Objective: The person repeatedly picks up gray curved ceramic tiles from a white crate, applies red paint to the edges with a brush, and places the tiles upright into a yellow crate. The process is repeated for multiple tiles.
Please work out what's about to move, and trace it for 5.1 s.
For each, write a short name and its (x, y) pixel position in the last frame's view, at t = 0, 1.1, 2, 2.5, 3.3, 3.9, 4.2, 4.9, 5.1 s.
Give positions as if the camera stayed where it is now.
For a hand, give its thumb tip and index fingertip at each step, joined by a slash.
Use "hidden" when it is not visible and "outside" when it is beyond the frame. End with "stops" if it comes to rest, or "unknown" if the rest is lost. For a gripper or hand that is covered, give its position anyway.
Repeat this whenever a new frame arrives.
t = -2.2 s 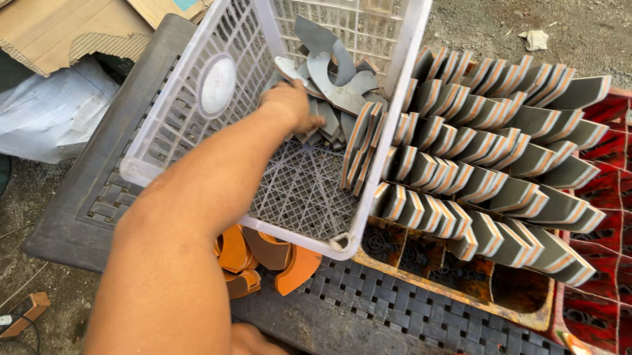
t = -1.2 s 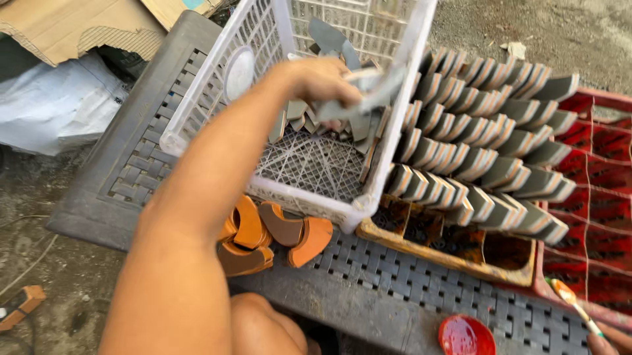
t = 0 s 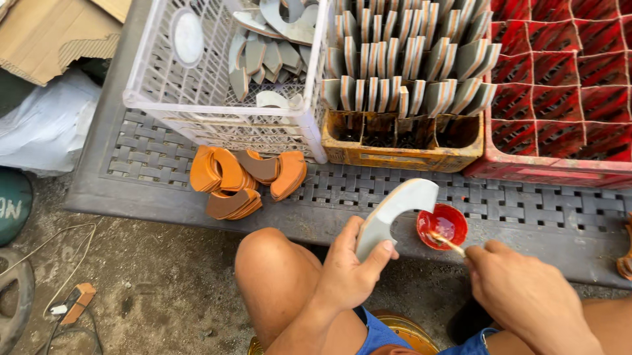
green and white toothbrush: (456, 248) (457, 294) (462, 213) (450, 215) (437, 241) (455, 212) (471, 201) (468, 194) (442, 204)
gray curved tile: (385, 212) (367, 211) (392, 218) (394, 220) (395, 218) (388, 212) stops
left hand: (388, 244)/(381, 240) (375, 243)/(372, 239) (402, 252)/(399, 245) (404, 257)/(401, 250) (406, 255)/(401, 247) (404, 252)/(400, 245) (400, 252)/(396, 244) (402, 254)/(397, 245) (406, 256)/(400, 245)
right hand: (474, 263)/(475, 257) (482, 305)/(474, 304) (464, 237)/(459, 213) (466, 240)/(459, 217) (468, 258)/(454, 234) (458, 235)/(461, 212) (461, 227)/(468, 209) (457, 223)/(466, 203) (452, 224)/(461, 204)

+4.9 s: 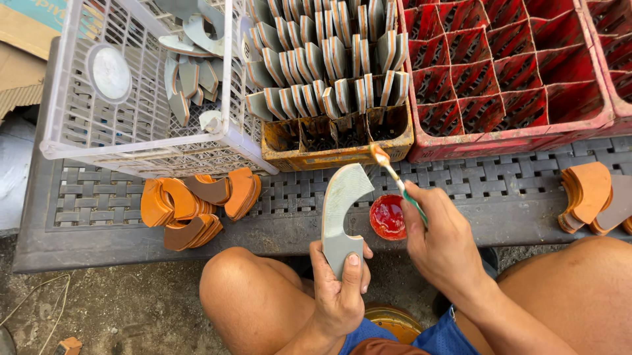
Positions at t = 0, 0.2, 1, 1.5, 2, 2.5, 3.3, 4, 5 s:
green and white toothbrush: (401, 185) (379, 199) (424, 230) (442, 248) (459, 222) (463, 245) (425, 235) (424, 251) (436, 221)
gray curved tile: (336, 214) (339, 212) (379, 235) (394, 254) (401, 259) (391, 261) (377, 238) (380, 236) (372, 231)
left hand: (352, 255)/(349, 247) (355, 257)/(350, 246) (357, 263)/(356, 236) (355, 277)/(366, 250) (355, 284)/(373, 260) (353, 280)/(366, 257) (344, 268)/(352, 238) (346, 267)/(354, 236) (344, 261)/(345, 236)
right hand: (396, 215)/(400, 195) (393, 217)/(396, 196) (442, 246)/(434, 229) (463, 246)/(457, 229) (476, 243)/(472, 225) (478, 246)/(470, 229) (436, 254)/(430, 237) (432, 266)/(428, 246) (447, 239)/(444, 225)

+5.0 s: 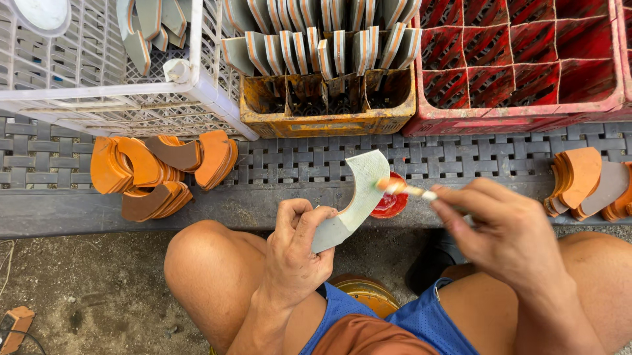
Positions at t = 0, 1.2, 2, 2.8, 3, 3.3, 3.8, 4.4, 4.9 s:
green and white toothbrush: (428, 195) (437, 213) (482, 157) (477, 165) (475, 167) (474, 167) (471, 172) (469, 171) (477, 172)
gray curved tile: (358, 205) (370, 226) (233, 118) (250, 89) (251, 85) (254, 90) (260, 100) (254, 96) (254, 96)
gray curved tile: (175, 68) (175, 68) (175, 68) (175, 68) (175, 68) (175, 68) (175, 68) (175, 68) (206, 89)
left hand: (328, 236)/(331, 210) (329, 249)/(342, 223) (237, 145)/(215, 134) (272, 102)/(222, 70) (264, 93)/(224, 63) (265, 91)/(233, 74) (248, 103)/(231, 77) (96, 9)/(82, 23) (198, 89)/(211, 82)
right hand: (437, 215)/(436, 200) (453, 211)/(451, 191) (487, 169)/(491, 148) (487, 179)/(487, 157) (485, 180)/(485, 158) (484, 182)/(484, 160) (482, 186)/(481, 165) (474, 180)/(474, 161) (481, 181)/(483, 164)

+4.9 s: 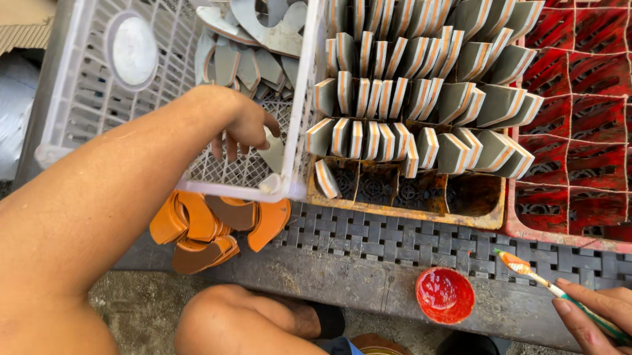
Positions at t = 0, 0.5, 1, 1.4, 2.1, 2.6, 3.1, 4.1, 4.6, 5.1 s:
green and white toothbrush: (558, 292) (547, 291) (486, 318) (473, 322) outside (441, 354) (475, 339) (474, 354) (479, 346) (519, 330)
gray curved tile: (272, 150) (255, 146) (153, 260) (372, 347) (395, 346) (393, 346) (350, 309) (426, 326) (424, 321) (411, 315)
left hand: (263, 149)/(275, 134) (276, 136)/(272, 117) (207, 295)/(195, 232) outside outside outside (342, 354)/(350, 331) outside/(432, 354) outside outside/(421, 353)
right hand: (562, 306)/(567, 286) (551, 306)/(555, 281) (502, 346)/(500, 326) outside/(491, 347) outside outside outside/(486, 351) outside/(492, 352) outside/(503, 344) outside/(513, 338)

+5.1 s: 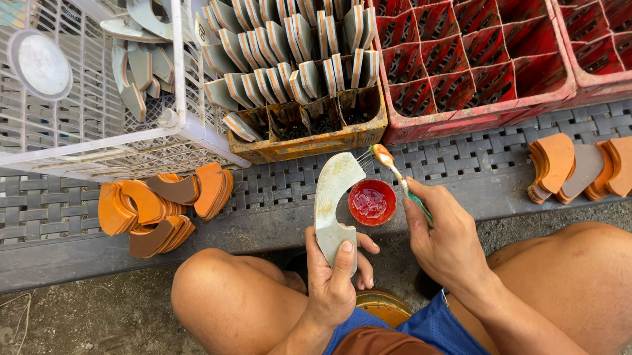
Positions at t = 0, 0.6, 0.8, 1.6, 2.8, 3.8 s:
green and white toothbrush: (404, 185) (373, 195) (392, 191) (397, 220) (435, 175) (431, 230)
gray curved tile: (329, 207) (335, 206) (333, 208) (349, 217) (333, 209) (378, 241)
left hand: (345, 242)/(344, 235) (353, 246)/(348, 240) (351, 247)/(346, 241) (356, 253)/(356, 243) (348, 249)/(344, 228) (343, 258)/(352, 233)
right hand: (400, 213)/(399, 191) (386, 218)/(383, 195) (397, 212)/(396, 188) (415, 238)/(396, 219) (438, 193)/(440, 172) (447, 240)/(441, 222)

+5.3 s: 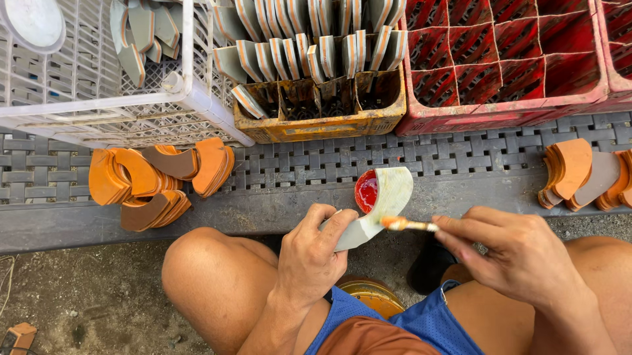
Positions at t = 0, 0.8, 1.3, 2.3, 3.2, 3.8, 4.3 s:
green and white toothbrush: (431, 227) (410, 236) (420, 233) (467, 177) (509, 151) (485, 156) (475, 161)
gray curved tile: (380, 212) (383, 213) (382, 213) (381, 226) (250, 149) (257, 97) (264, 99)
left hand: (340, 236)/(352, 213) (338, 240)/(354, 212) (338, 237)/(353, 211) (335, 246)/(352, 221) (262, 183)/(253, 177) (258, 118)/(245, 125) (262, 120)/(247, 82)
right hand: (435, 246)/(429, 223) (426, 253)/(416, 228) (427, 252)/(417, 231) (469, 202)/(469, 182) (510, 161)/(516, 144) (488, 170)/(492, 146) (482, 176)/(485, 154)

